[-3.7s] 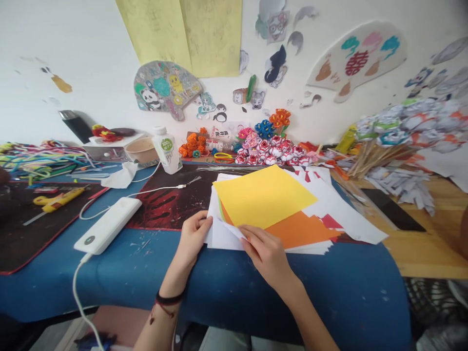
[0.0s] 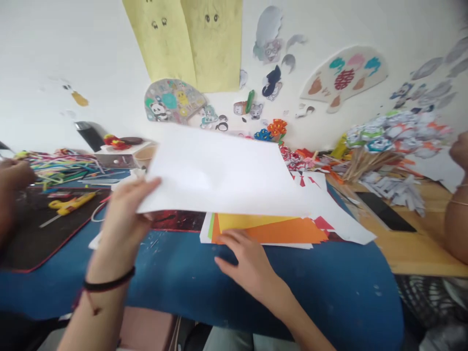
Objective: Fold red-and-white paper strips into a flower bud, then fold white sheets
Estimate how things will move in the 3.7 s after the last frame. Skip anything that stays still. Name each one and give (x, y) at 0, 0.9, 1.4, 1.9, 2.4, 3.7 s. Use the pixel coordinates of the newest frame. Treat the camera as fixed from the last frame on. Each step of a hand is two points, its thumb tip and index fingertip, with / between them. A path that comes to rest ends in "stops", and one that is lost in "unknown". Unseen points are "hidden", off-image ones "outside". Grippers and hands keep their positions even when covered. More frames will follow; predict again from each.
white paper sheet: (222, 175) (230, 205) (257, 221) (253, 210) stops
left hand: (162, 184)/(160, 185) (191, 214)/(192, 211) (222, 228)/(221, 226) (205, 205)/(206, 207) (213, 181)/(214, 181) (197, 176)/(198, 176)
right hand: (220, 256)/(217, 240) (295, 228)/(290, 215) (331, 237)/(323, 226) (263, 253)/(259, 234) (267, 241)/(260, 224) (309, 225)/(321, 241)

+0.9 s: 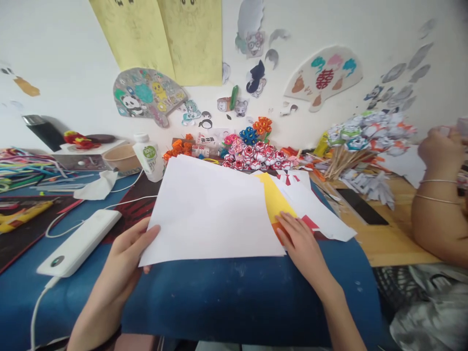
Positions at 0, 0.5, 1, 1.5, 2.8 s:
white paper sheet: (212, 213) (242, 226) (238, 215) stops
left hand: (164, 227)/(168, 221) (203, 238)/(204, 234) (185, 212)/(187, 214) (197, 183)/(197, 183) (178, 178)/(179, 179)
right hand: (281, 230)/(276, 217) (316, 239)/(308, 227) (249, 261)/(245, 240) (253, 247)/(246, 229) (295, 227)/(307, 244)

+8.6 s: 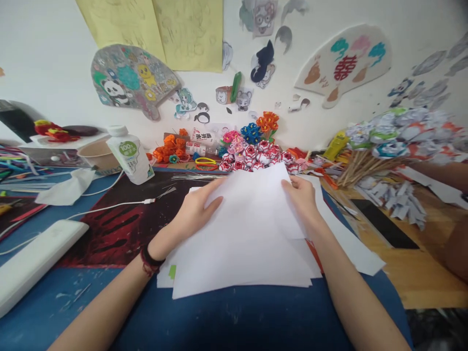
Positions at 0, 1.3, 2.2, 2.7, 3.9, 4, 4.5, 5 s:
white paper sheet: (238, 232) (242, 245) (241, 246) (241, 246) (238, 243) stops
left hand: (222, 199)/(226, 182) (247, 236)/(251, 222) (236, 234)/(245, 212) (238, 236)/(246, 214) (225, 229)/(238, 215) stops
right hand: (284, 182)/(281, 181) (248, 210)/(243, 192) (248, 207)/(242, 192) (245, 212)/(239, 194) stops

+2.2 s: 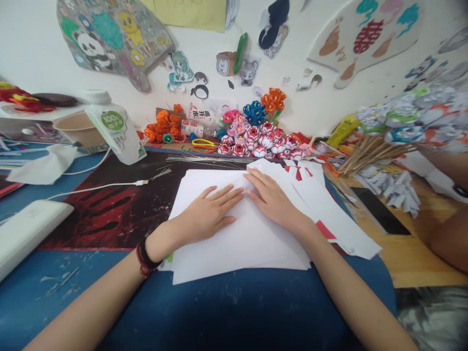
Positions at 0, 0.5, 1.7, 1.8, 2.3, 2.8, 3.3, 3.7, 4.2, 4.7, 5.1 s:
white paper sheet: (240, 230) (240, 230) (237, 227) (237, 228) (237, 228) (238, 227) (240, 227) (239, 226) (241, 225) (239, 225) (242, 218)
left hand: (236, 218)/(246, 196) (238, 220)/(247, 198) (225, 213)/(238, 199) (224, 214)/(239, 200) (225, 214)/(238, 200) (224, 215)/(238, 200) (222, 217)/(236, 199) (208, 222)/(225, 197) unknown
right hand: (249, 191)/(243, 176) (246, 196)/(239, 177) (247, 198)/(240, 178) (247, 198)/(240, 178) (247, 198)/(240, 179) (247, 198)/(240, 180) (248, 198)/(240, 180) (247, 198)/(240, 180) (248, 198)/(241, 180) (247, 198)/(234, 181) (213, 243)/(199, 232)

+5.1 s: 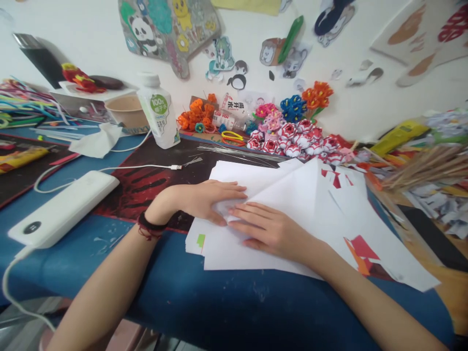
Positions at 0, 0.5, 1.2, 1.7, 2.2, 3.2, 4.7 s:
white paper sheet: (271, 216) (259, 216) stops
left hand: (226, 225)/(248, 197) (221, 211)/(221, 212) (219, 219)/(211, 213) stops
right hand: (244, 237)/(231, 223) (258, 221)/(226, 220) stops

